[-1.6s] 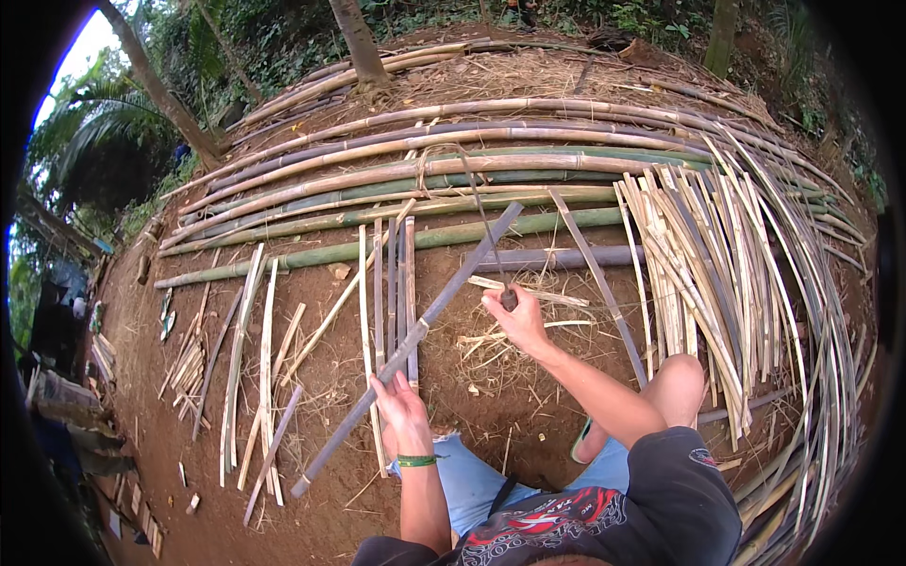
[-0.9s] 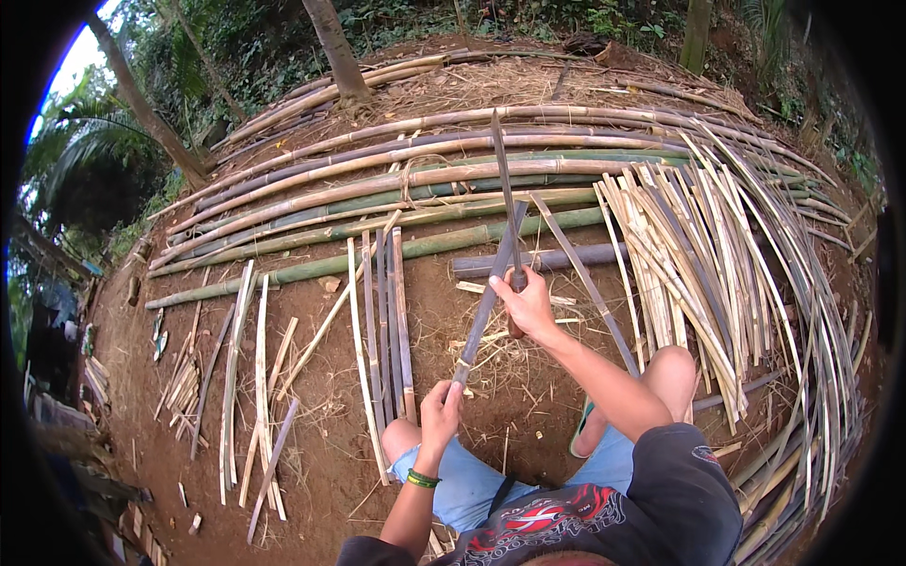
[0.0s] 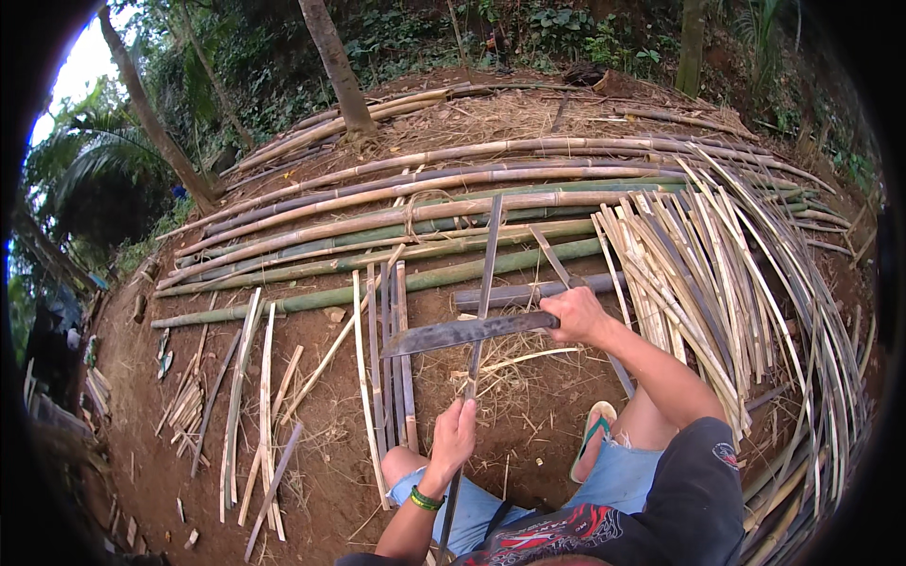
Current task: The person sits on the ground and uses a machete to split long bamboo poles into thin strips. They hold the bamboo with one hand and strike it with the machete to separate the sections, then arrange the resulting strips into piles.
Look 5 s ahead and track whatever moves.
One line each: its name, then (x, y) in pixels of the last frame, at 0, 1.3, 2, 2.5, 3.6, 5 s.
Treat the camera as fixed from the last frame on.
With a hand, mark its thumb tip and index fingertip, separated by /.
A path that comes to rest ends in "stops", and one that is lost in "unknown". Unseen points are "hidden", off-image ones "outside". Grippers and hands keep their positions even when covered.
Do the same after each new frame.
machete with dark blade: (478, 330) (493, 328) (456, 363) (561, 176) (458, 343) (519, 224)
dark gray bamboo strip: (473, 371) (489, 368) (474, 367) (478, 383) (463, 375) (429, 399)
left hand: (469, 403)/(468, 421) (483, 401)/(492, 406) (469, 386)/(479, 402) (467, 418)/(476, 436) (464, 396)/(463, 413) (418, 411)/(439, 432)
right hand: (543, 318)/(554, 313) (545, 330)/(571, 313) (514, 369)/(542, 354) (595, 210)/(614, 228) (516, 358)/(545, 351) (557, 256)/(574, 274)

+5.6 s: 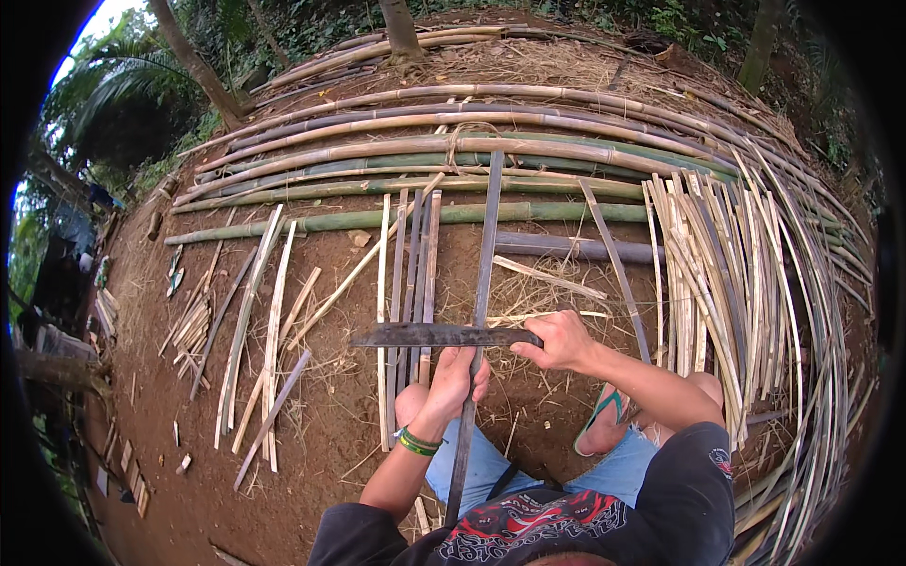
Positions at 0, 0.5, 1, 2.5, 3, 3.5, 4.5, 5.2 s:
machete with dark blade: (453, 335) (473, 344) (539, 207) (615, 146) (483, 334) (622, 168) (613, 190) (703, 266)
dark gray bamboo strip: (478, 333) (490, 327) (486, 338) (516, 372) (482, 342) (425, 351) (406, 320) (409, 309)
left hand: (473, 338)/(487, 339) (481, 346)/(493, 346) (475, 360)/(491, 352) (474, 415)/(488, 420) (462, 367)/(478, 377) (421, 365)/(431, 370) (401, 424)/(376, 418) (405, 431)/(396, 433)
right hand: (515, 350)/(540, 339) (533, 336)/(561, 312) (583, 253)/(594, 262) (641, 190)/(649, 216) (552, 331)/(575, 316) (646, 206)/(656, 225) (643, 231)/(649, 262) (694, 300)/(707, 308)

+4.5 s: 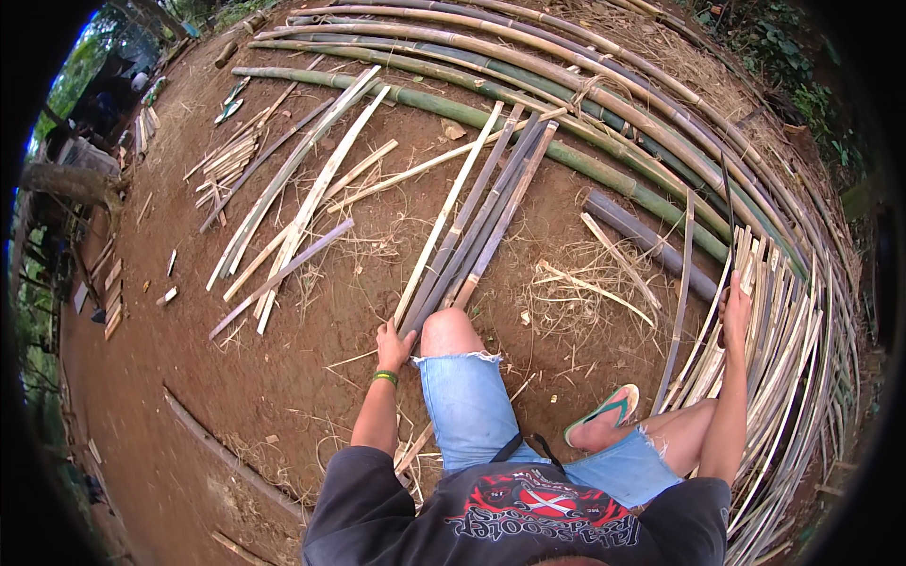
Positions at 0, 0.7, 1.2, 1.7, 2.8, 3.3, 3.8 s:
machete with dark blade: (731, 219) (765, 336) (706, 391) (663, 371) (732, 374) (729, 371) (823, 276)
brown and gray bamboo strip: hidden hidden hidden hidden (721, 393) (721, 390) (796, 266)
left hand: (414, 334)/(391, 317) (415, 342)/(404, 341) (403, 327)/(398, 317) (366, 269)/(359, 271) (468, 290)/(456, 282) (488, 295)/(476, 279) (711, 229)/(694, 206)
right hand: (737, 272)/(726, 303) (745, 360)/(747, 373) (671, 436)/(679, 440) (643, 405)/(652, 408) (708, 404)/(720, 402) (714, 410)/(720, 408) (789, 320)/(791, 321)

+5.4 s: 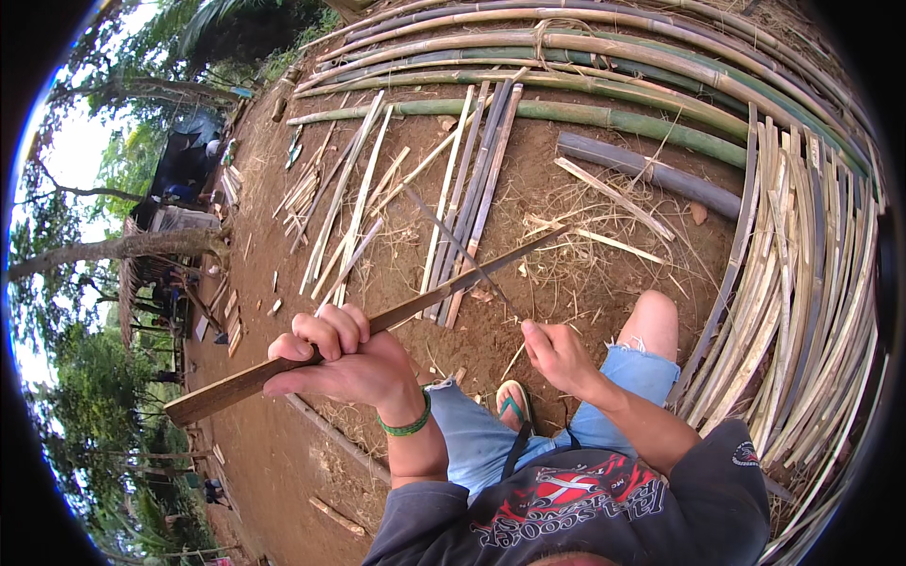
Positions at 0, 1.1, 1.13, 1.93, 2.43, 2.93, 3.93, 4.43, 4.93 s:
machete with dark blade: (467, 258) (502, 255) (514, 256) (543, 252) (511, 279) (588, 260) (547, 265) (592, 260) (541, 254)
brown and gray bamboo strip: (446, 290) (427, 283) (425, 281) (381, 262) (391, 290) (414, 295) (400, 304) (404, 302) (371, 287)
left hand: (262, 395)/(308, 349) (254, 382)/(284, 353) (253, 378)/(283, 349) (233, 303)/(264, 272) (256, 349)/(294, 346) (300, 364)/(304, 367) (255, 382)/(302, 357) (255, 361)/(296, 334) (228, 326)/(267, 315)
right hand: (523, 327)/(529, 352) (539, 297)/(554, 320) (551, 291)/(563, 316) (558, 286)/(568, 319) (527, 321)/(535, 342) (585, 287)/(591, 318) (558, 300)/(564, 324) (592, 290)/(594, 315) (553, 312)/(553, 344)

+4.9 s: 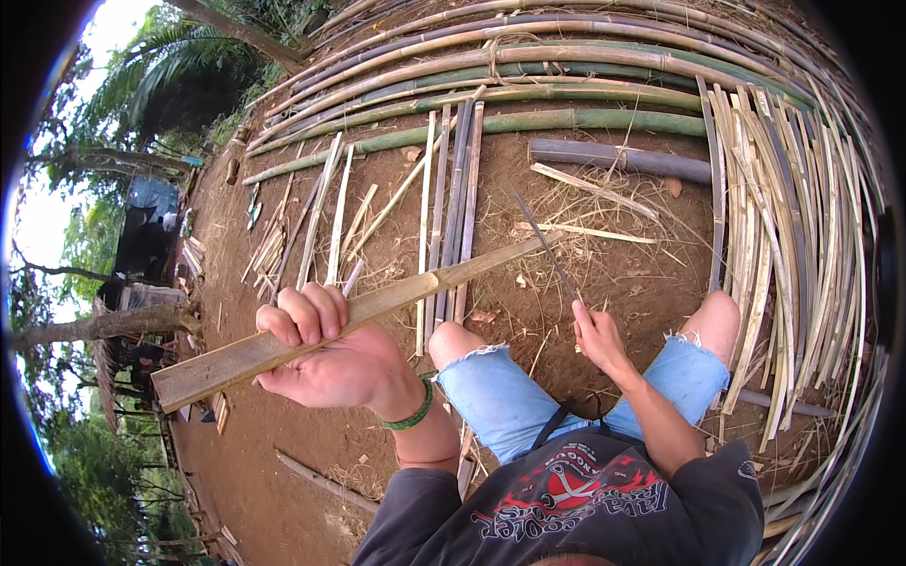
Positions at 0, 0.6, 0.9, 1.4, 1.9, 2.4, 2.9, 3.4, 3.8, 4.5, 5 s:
machete with dark blade: (548, 252) (434, 275) (462, 264) (472, 270) (461, 287) (430, 300) (475, 263) (435, 286) (504, 280) (516, 257) (604, 247)
brown and gray bamboo strip: (422, 286) (364, 356) (369, 334) (326, 418) (415, 344) (460, 311) (467, 287) (467, 287) (472, 283) (521, 282) (525, 271)
left hand: (233, 370)/(287, 348) (293, 478)/(326, 402) (331, 425)/(366, 346) (299, 508)/(325, 439) (313, 531)/(365, 471) (320, 527)/(361, 471) (341, 520)/(382, 441) (343, 506)/(383, 423) (328, 515)/(372, 431) (325, 526)/(383, 450) (307, 502)/(369, 427)
right hand: (574, 306)/(579, 339) (510, 360)/(525, 390) (528, 338)/(534, 373) (536, 341)/(541, 375) (528, 367)/(546, 381) (517, 368)/(536, 378) (519, 347)/(535, 356) (514, 348)/(531, 359) (545, 334)/(556, 359) (558, 335)/(573, 350) (613, 277)/(618, 306)

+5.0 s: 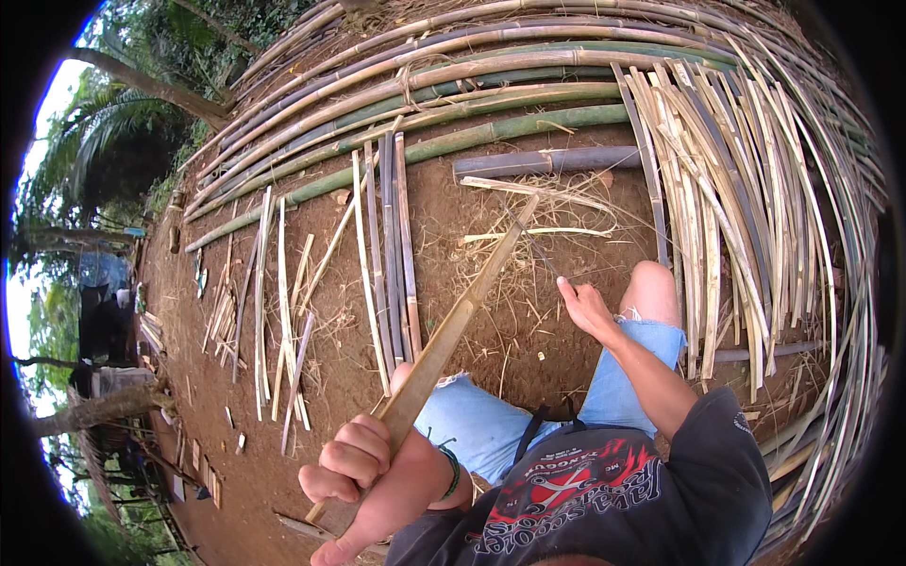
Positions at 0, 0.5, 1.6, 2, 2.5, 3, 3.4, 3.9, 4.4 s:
machete with dark blade: (544, 256) (366, 414) (513, 250) (516, 252) (429, 284) (365, 393) (321, 495) (426, 326) (424, 320)
brown and gray bamboo strip: (460, 314) (419, 351) (420, 353) (400, 367) (389, 363) (454, 352) (450, 355) (454, 349) (453, 346)
left hand: outside/(348, 492) outside/(296, 565) outside/(291, 550) outside/(265, 532) outside/(239, 530) outside outside outside outside
right hand: (558, 284)/(570, 310) (474, 423)/(489, 421) (520, 273)/(536, 297) (531, 269)/(544, 294) (498, 357)/(509, 380) (494, 439)/(504, 440) (490, 480)/(497, 467) (505, 404)/(515, 414) (506, 393)/(518, 399)

